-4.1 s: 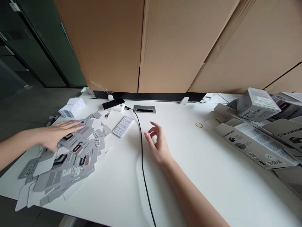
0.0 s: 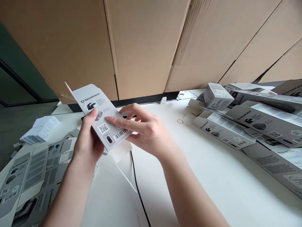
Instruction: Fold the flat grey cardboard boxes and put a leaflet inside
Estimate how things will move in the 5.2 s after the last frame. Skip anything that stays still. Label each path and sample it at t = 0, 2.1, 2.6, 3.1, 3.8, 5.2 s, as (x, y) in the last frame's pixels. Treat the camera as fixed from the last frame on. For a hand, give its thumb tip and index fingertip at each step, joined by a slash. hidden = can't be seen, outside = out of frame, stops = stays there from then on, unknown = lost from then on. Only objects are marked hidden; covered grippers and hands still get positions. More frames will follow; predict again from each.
grey SilverCrest cardboard box: (101, 118) (88, 120) (80, 121) (83, 124) (88, 120) (74, 123)
right hand: (121, 125)/(108, 121) (107, 158)/(108, 146) (99, 129)/(106, 108) (101, 131)/(102, 126) (111, 143)/(129, 126) (114, 129)/(113, 129)

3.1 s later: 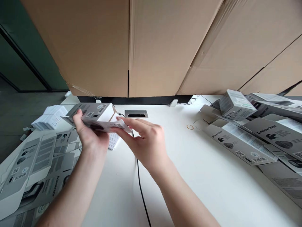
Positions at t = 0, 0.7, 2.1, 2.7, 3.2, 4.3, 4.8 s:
grey SilverCrest cardboard box: (94, 117) (104, 115) (89, 115) (96, 116) (108, 117) (113, 114) (51, 90)
left hand: (83, 106)/(90, 106) (88, 97)/(107, 97) (67, 98)/(90, 87) (78, 100)/(102, 96) (93, 99)/(114, 100) (103, 99)/(111, 100) (64, 91)/(61, 93)
right hand: (112, 127)/(113, 122) (126, 141)/(146, 125) (128, 127)/(131, 126) (121, 126)/(131, 130) (124, 137)/(136, 127) (116, 138)/(124, 107) (110, 144)/(118, 127)

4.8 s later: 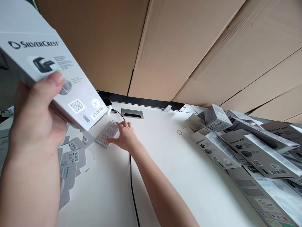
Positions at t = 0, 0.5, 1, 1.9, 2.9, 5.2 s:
grey SilverCrest cardboard box: (54, 73) (57, 74) (58, 75) (113, 117) (118, 154) (249, 126)
folded white printed leaflet: (107, 134) (109, 136) (136, 122) (166, 166) (246, 187) hidden
right hand: (103, 141)/(113, 124) (107, 137)/(116, 122) (141, 118)/(150, 120) (162, 166)/(168, 152) unknown

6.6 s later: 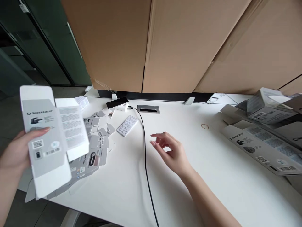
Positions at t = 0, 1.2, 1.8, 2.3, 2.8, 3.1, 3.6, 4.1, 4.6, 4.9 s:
grey SilverCrest cardboard box: (51, 136) (146, 133) (129, 102) (127, 99) (120, 105) (118, 104) (122, 97) (138, 111) (113, 98) (114, 96)
left hand: (54, 125)/(53, 120) (143, 137)/(154, 112) (130, 94)/(130, 95) (134, 92)/(131, 93) (107, 85)/(127, 91) unknown
right hand: (152, 140)/(151, 138) (149, 124)/(156, 114) (151, 125)/(160, 93) (143, 115)/(136, 105) (137, 124)/(141, 94) (121, 131)/(124, 113) (133, 127)/(141, 109) (147, 109)/(138, 112) (145, 113)/(146, 114) (144, 103)/(153, 83)

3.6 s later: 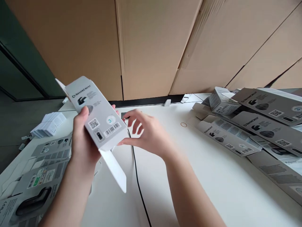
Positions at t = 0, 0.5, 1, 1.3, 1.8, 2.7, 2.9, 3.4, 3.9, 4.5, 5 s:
grey SilverCrest cardboard box: (96, 113) (117, 125) (86, 116) (87, 112) (94, 114) (91, 116) (90, 116) (93, 117) (103, 121) (103, 123) (107, 123)
left hand: (87, 103)/(104, 103) (111, 112)/(120, 116) (78, 108)/(89, 108) (87, 111)/(93, 110) (92, 112)/(97, 105) (82, 108)/(88, 103) (80, 108)/(86, 101) (86, 110)/(91, 105) (95, 112)/(105, 112) (96, 113)/(107, 100) (102, 114)/(113, 105)
right hand: (114, 145)/(120, 122) (125, 123)/(117, 127) (123, 128)/(124, 130) (122, 116)/(126, 96) (124, 123)/(114, 125) (128, 130)/(120, 133) (128, 132)/(118, 133) (121, 136)/(118, 132) (119, 139)/(132, 131) (122, 142)/(137, 129) (122, 140)/(134, 135)

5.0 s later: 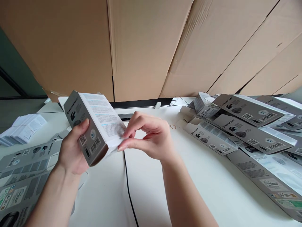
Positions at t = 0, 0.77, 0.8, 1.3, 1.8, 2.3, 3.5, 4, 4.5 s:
grey SilverCrest cardboard box: (94, 127) (100, 126) (99, 126) (57, 107) (22, 103) (17, 103) (78, 116) (109, 133) (116, 133)
folded white printed leaflet: (99, 148) (99, 148) (99, 148) (99, 148) (96, 147) (102, 148) (158, 98) (138, 135) hidden
left hand: (88, 118)/(102, 106) (103, 115)/(107, 112) (102, 115)/(106, 111) (93, 118)/(77, 112) (63, 118)/(39, 109) (61, 117)/(42, 101) (97, 140)/(85, 126) (111, 153)/(109, 128) (133, 151)/(128, 137)
right hand: (112, 149)/(125, 141) (111, 144)/(120, 131) (111, 146)/(119, 132) (116, 129)/(117, 120) (85, 152)/(95, 134) (95, 165)/(100, 130) (158, 100)/(161, 101) (140, 128)/(142, 134) (130, 172)/(140, 124)

